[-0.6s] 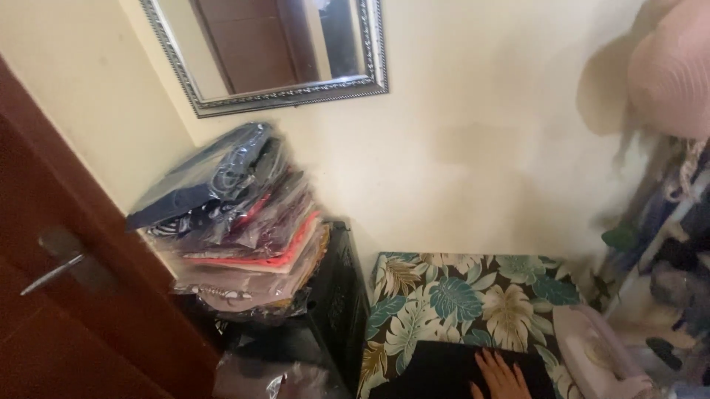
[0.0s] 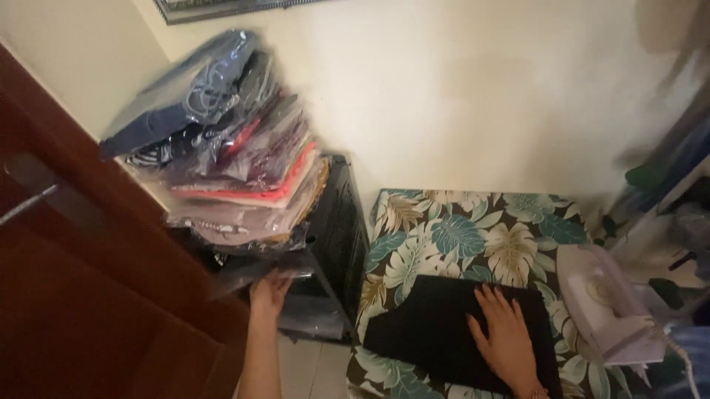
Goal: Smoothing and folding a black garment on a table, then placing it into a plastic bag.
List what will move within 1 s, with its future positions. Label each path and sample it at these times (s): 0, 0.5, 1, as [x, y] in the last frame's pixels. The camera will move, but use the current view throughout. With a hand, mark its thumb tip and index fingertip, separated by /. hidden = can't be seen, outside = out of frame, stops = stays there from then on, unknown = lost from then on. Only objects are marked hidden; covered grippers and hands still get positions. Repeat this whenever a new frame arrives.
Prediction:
clear plastic bag: [260, 277] [272, 310] [243, 351]
left hand: [275, 275]/[272, 266] [273, 328]/[268, 331] [230, 368]/[210, 356]

